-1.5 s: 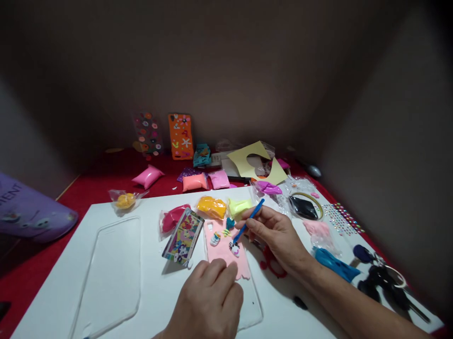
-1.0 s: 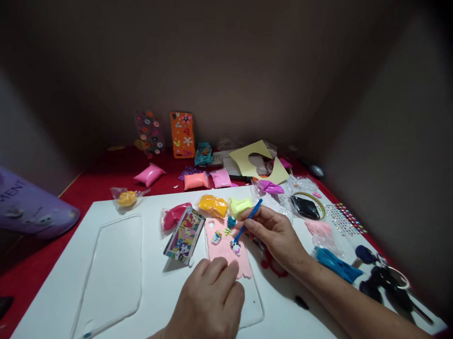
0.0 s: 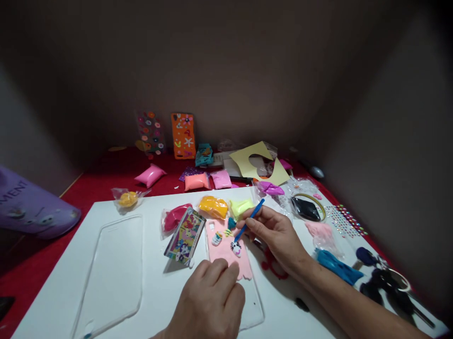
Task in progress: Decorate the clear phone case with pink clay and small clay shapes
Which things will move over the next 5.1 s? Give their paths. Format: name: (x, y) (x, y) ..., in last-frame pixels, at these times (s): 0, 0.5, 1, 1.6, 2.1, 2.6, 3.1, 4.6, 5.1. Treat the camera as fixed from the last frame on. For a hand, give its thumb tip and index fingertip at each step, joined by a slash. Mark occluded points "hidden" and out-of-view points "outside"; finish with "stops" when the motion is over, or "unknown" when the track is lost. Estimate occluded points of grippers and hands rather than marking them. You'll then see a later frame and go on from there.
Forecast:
blue plastic sculpting tool: (249, 221) (249, 221) (249, 221) (247, 221) (249, 222) (249, 222) (249, 222) (266, 266) (273, 270)
right hand: (246, 217)/(244, 217) (246, 217)/(245, 217) (246, 217)/(244, 218) (244, 215)/(243, 217) (245, 217)/(244, 218) (246, 217)/(244, 218) (244, 217)/(243, 218) (263, 268)/(255, 265) (272, 270)/(262, 267)

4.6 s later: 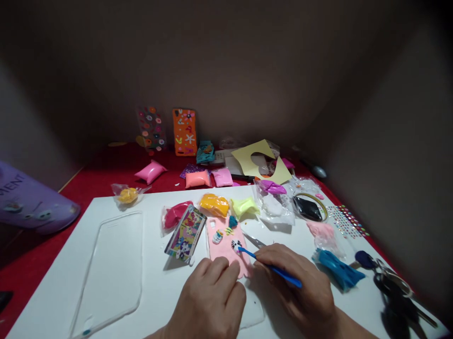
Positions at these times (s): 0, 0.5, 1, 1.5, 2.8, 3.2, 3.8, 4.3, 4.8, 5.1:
blue plastic sculpting tool: (268, 266) (275, 270) (271, 270) (272, 268) (273, 266) (273, 266) (271, 265) (274, 268) (272, 274) (270, 272)
right hand: (265, 267)/(257, 264) (274, 269)/(264, 266) (271, 272)/(261, 269) (271, 270)/(264, 266) (270, 267)/(261, 264) (272, 269)/(263, 265) (269, 265)/(262, 263) (271, 271)/(265, 269) (273, 277)/(262, 274) (270, 275)/(260, 272)

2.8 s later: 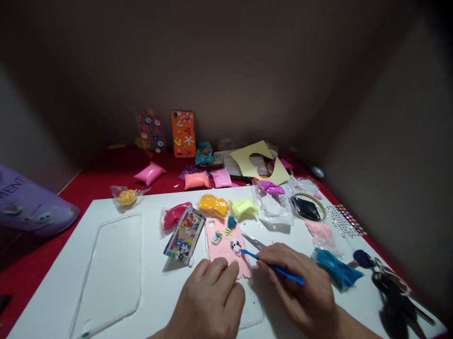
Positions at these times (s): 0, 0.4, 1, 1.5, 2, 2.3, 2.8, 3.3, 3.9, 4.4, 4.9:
right hand: (268, 267)/(260, 263) (270, 268)/(261, 265) (268, 265)/(260, 263) (270, 270)/(263, 269) (272, 277)/(261, 274) (269, 275)/(258, 272) (270, 275)/(259, 272) (269, 277)/(261, 272) (264, 269)/(257, 264) (264, 273)/(255, 266) (263, 273)/(252, 266)

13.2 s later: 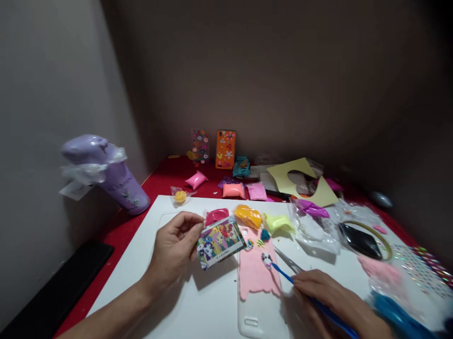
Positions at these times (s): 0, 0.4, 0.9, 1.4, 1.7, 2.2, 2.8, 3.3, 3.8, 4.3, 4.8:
blue plastic sculpting tool: (306, 295) (307, 293) (307, 292) (307, 293) (305, 292) (307, 295) (306, 295) (306, 294) (309, 290) (309, 289) (315, 286)
colorful cartoon picture card: (220, 242) (222, 240) (223, 239) (222, 240) (223, 238) (224, 240) (224, 240) (224, 238) (223, 228) (224, 226) (225, 239)
right hand: (310, 299)/(297, 290) (313, 296)/(301, 288) (313, 296)/(300, 288) (312, 296)/(299, 287) (312, 296)/(299, 287) (307, 298)/(297, 289) (308, 300)/(298, 290) (310, 297)/(297, 288) (311, 294)/(299, 283) (312, 292)/(299, 283) (315, 290)/(301, 278)

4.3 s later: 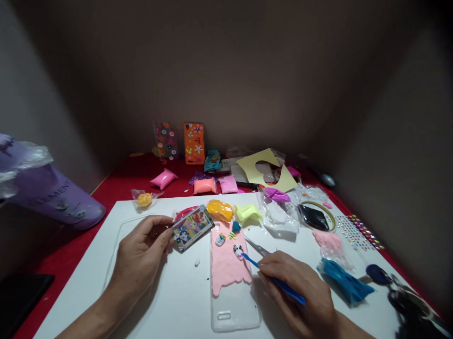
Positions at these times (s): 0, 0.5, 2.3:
blue plastic sculpting tool: (271, 277) (277, 272) (269, 259)
colorful cartoon picture card: (192, 228) (191, 243) (199, 245)
left hand: (175, 227)/(174, 222) (168, 230)/(170, 225) (190, 278)/(204, 276)
right hand: (274, 278)/(262, 273) (277, 275)/(264, 268) outside

